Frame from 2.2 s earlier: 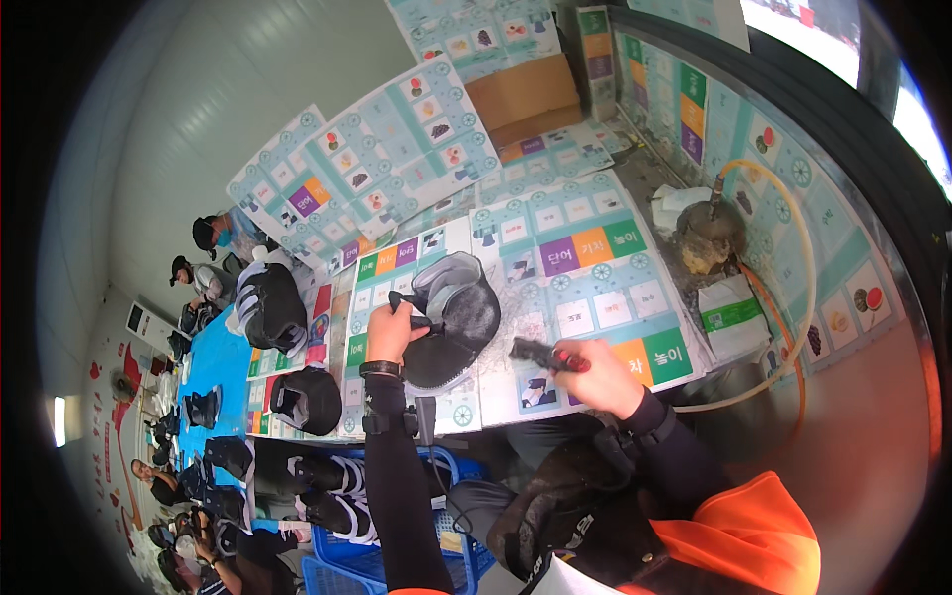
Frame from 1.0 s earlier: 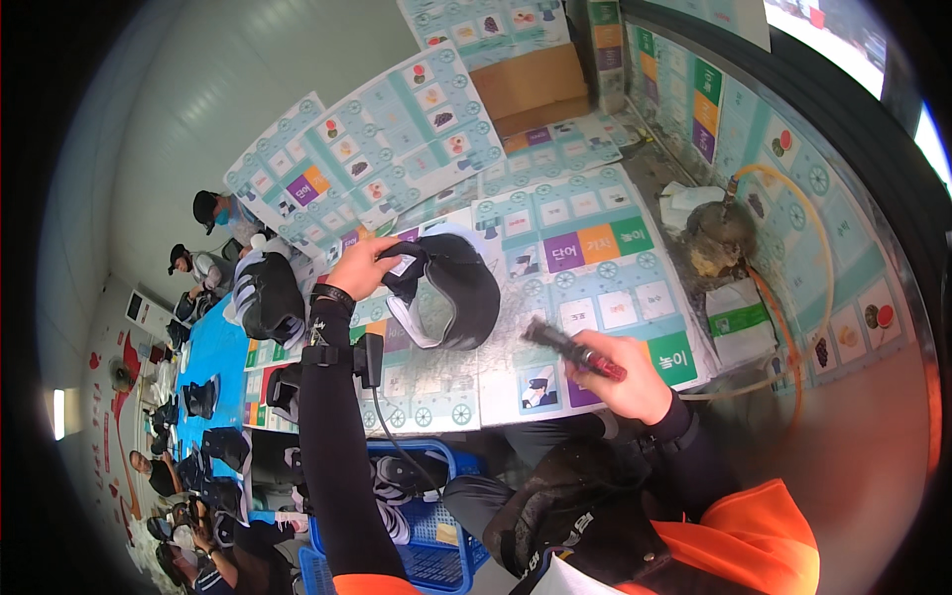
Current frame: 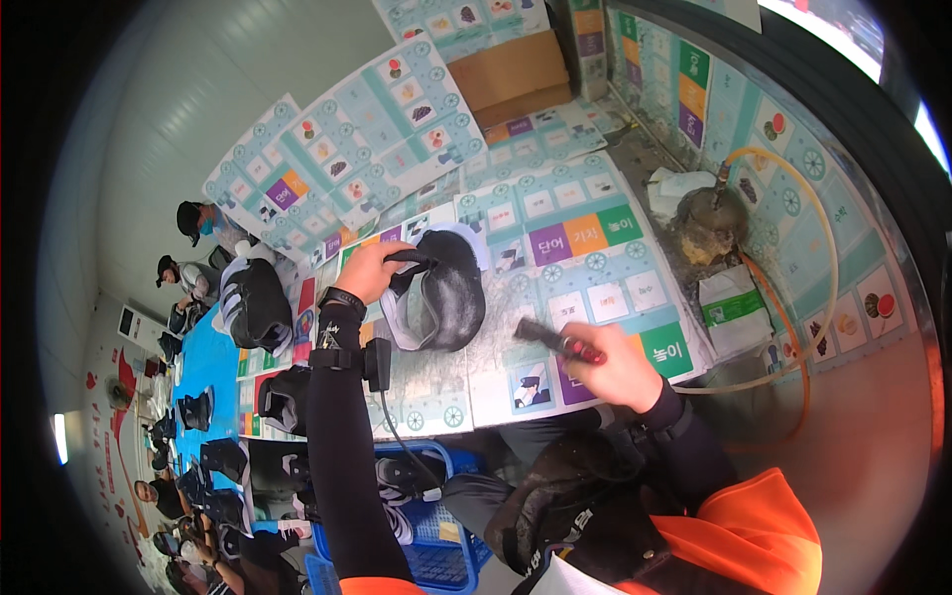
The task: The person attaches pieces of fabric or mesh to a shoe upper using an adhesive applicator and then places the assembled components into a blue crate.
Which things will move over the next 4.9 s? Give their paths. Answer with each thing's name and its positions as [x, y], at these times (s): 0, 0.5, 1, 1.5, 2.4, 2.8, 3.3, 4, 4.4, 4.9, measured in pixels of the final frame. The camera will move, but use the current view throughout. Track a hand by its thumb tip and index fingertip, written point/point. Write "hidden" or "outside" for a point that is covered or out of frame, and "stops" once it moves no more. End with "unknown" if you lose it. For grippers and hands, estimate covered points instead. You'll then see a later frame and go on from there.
black and lavender shoe upper: [437, 290] [414, 274] [281, 350] [310, 520] stops
red and black adhesive spray gun: [559, 342] [538, 356] [623, 268] [611, 281] stops
black and lavender shoe upper: [284, 399] [284, 399] [284, 399] [284, 399] [293, 495] [432, 536] [475, 531] [479, 523] [478, 517] [462, 540]
left hand: [401, 261]/[410, 250] [360, 270]/[366, 248] [224, 429]/[223, 419] [292, 511]/[276, 513] [272, 489]/[266, 487] [392, 531]/[378, 520] [435, 533]/[430, 526] [429, 520]/[431, 520] [431, 517]/[441, 515] [424, 524]/[436, 521]
right hand: [575, 358]/[573, 351] [567, 369]/[551, 347] [602, 298]/[593, 266] [567, 348]/[552, 336] [446, 447]/[417, 420] [428, 495]/[393, 490] [453, 493]/[449, 486] [452, 480]/[452, 477] [454, 471]/[458, 469] [442, 520]/[407, 518]

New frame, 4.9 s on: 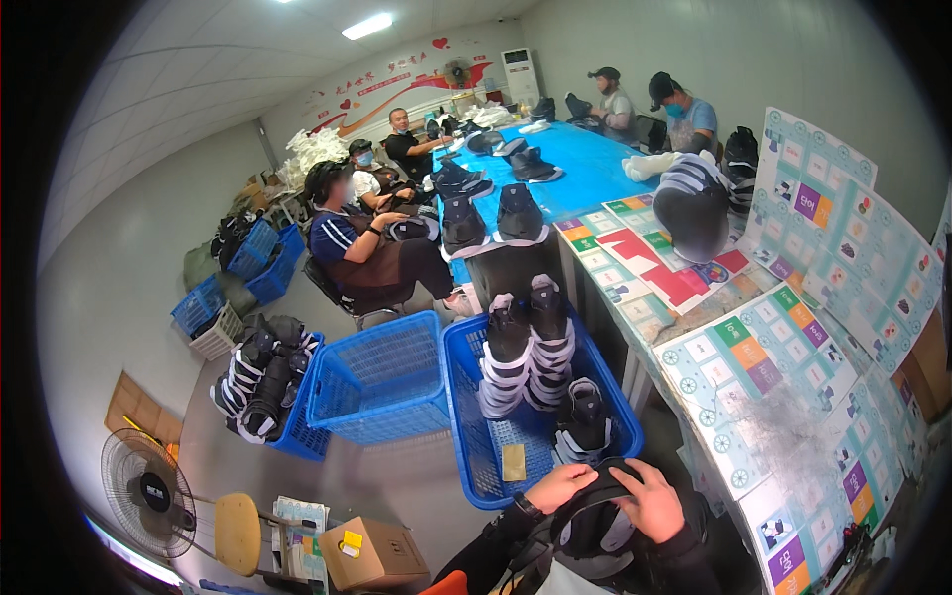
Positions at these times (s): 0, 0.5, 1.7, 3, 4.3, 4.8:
black and lavender shoe upper: [598, 521] [617, 484] [807, 415] [798, 416] [812, 407] [812, 407]
left hand: [594, 474]/[597, 482] [603, 449]/[626, 442] [798, 360]/[792, 359] [797, 363]/[778, 342] [701, 474]/[697, 471] [636, 457]/[634, 455]
right hand: [623, 500]/[620, 468] [691, 450]/[697, 434] [833, 568]/[862, 551] [834, 556]/[848, 546] [744, 493]/[749, 500] [760, 496]/[765, 501]

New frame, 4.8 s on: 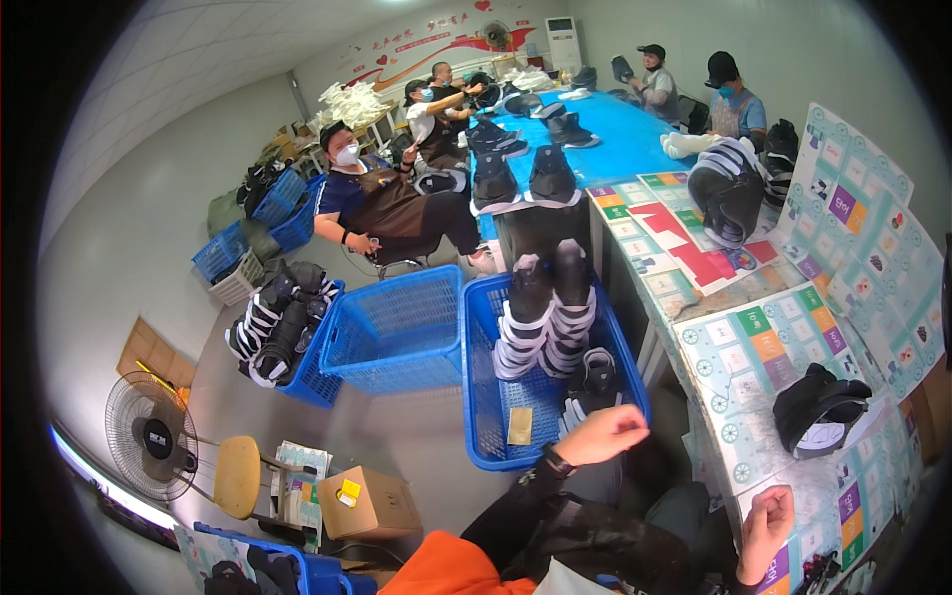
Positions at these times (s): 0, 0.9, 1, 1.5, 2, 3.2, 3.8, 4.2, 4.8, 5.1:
left hand: [642, 434]/[640, 432] [559, 422]/[543, 403] [555, 435]/[538, 419] [534, 475]/[520, 454] [529, 478]/[519, 454] [547, 391]/[511, 353] [562, 453]/[574, 381] [547, 440]/[552, 364] [605, 443]/[603, 384] [558, 399]/[514, 314]
right hand: [759, 495]/[762, 502] [761, 504]/[762, 505] [770, 509]/[771, 512] [768, 517]/[769, 522] [767, 514]/[767, 520] [814, 499]/[844, 474] [679, 512]/[711, 406] [673, 494]/[691, 387] [595, 446]/[613, 332] [539, 317]/[558, 205]

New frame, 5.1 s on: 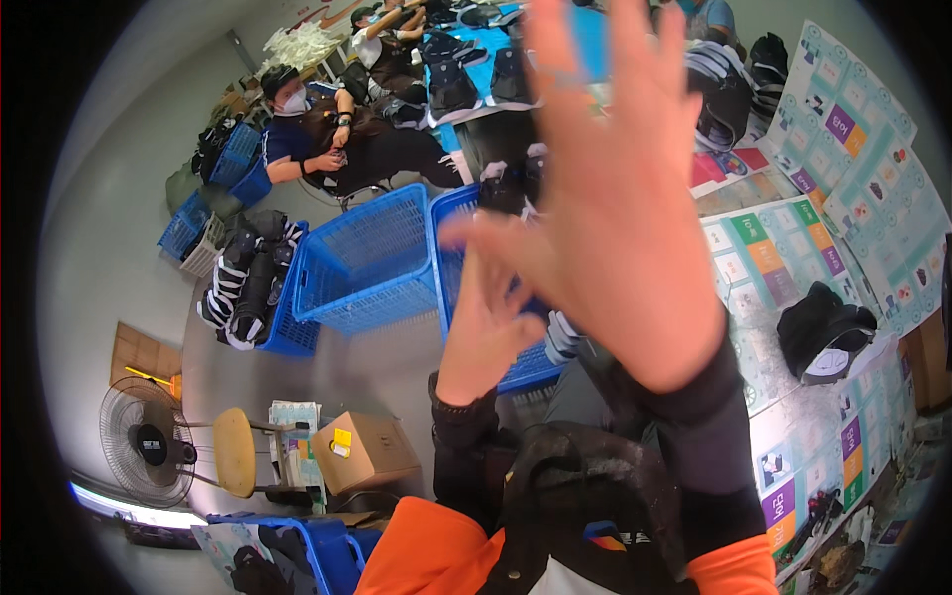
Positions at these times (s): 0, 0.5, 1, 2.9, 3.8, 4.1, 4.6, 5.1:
left hand: [543, 318]/[481, 219] [435, 274]/[333, 273] [444, 280]/[342, 274] [507, 406]/[491, 384] [507, 399]/[496, 384] [508, 395]/[497, 380] [546, 270]/[557, 322] [606, 355]/[589, 349]
right hand: [508, 213]/[520, 54] [464, 249]/[431, 200] [425, 320]/[397, 308] [770, 465]/[782, 458] [782, 459]/[782, 454] [782, 454]/[780, 451] [770, 466]/[774, 459] [770, 463]/[771, 457]

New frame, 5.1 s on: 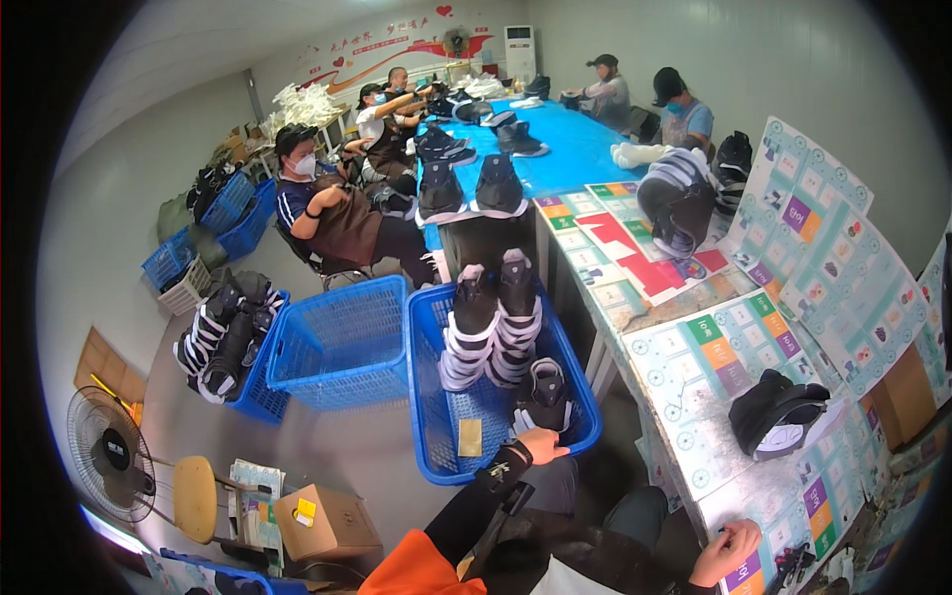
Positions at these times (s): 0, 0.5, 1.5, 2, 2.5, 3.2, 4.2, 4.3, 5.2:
left hand: [570, 450]/[554, 444] [559, 470]/[543, 464] [631, 586]/[680, 539] [625, 577]/[665, 540] [629, 565]/[661, 524] [640, 464]/[634, 398] [490, 268]/[532, 334] [498, 281]/[534, 347] [570, 471]/[559, 463]
right hand: [730, 535]/[731, 529] [730, 530]/[729, 525] [709, 484]/[660, 469] [654, 466]/[630, 451] [613, 470]/[620, 462] [641, 458]/[626, 465] [663, 457]/[633, 489] [662, 456]/[632, 489] [737, 511]/[729, 516]

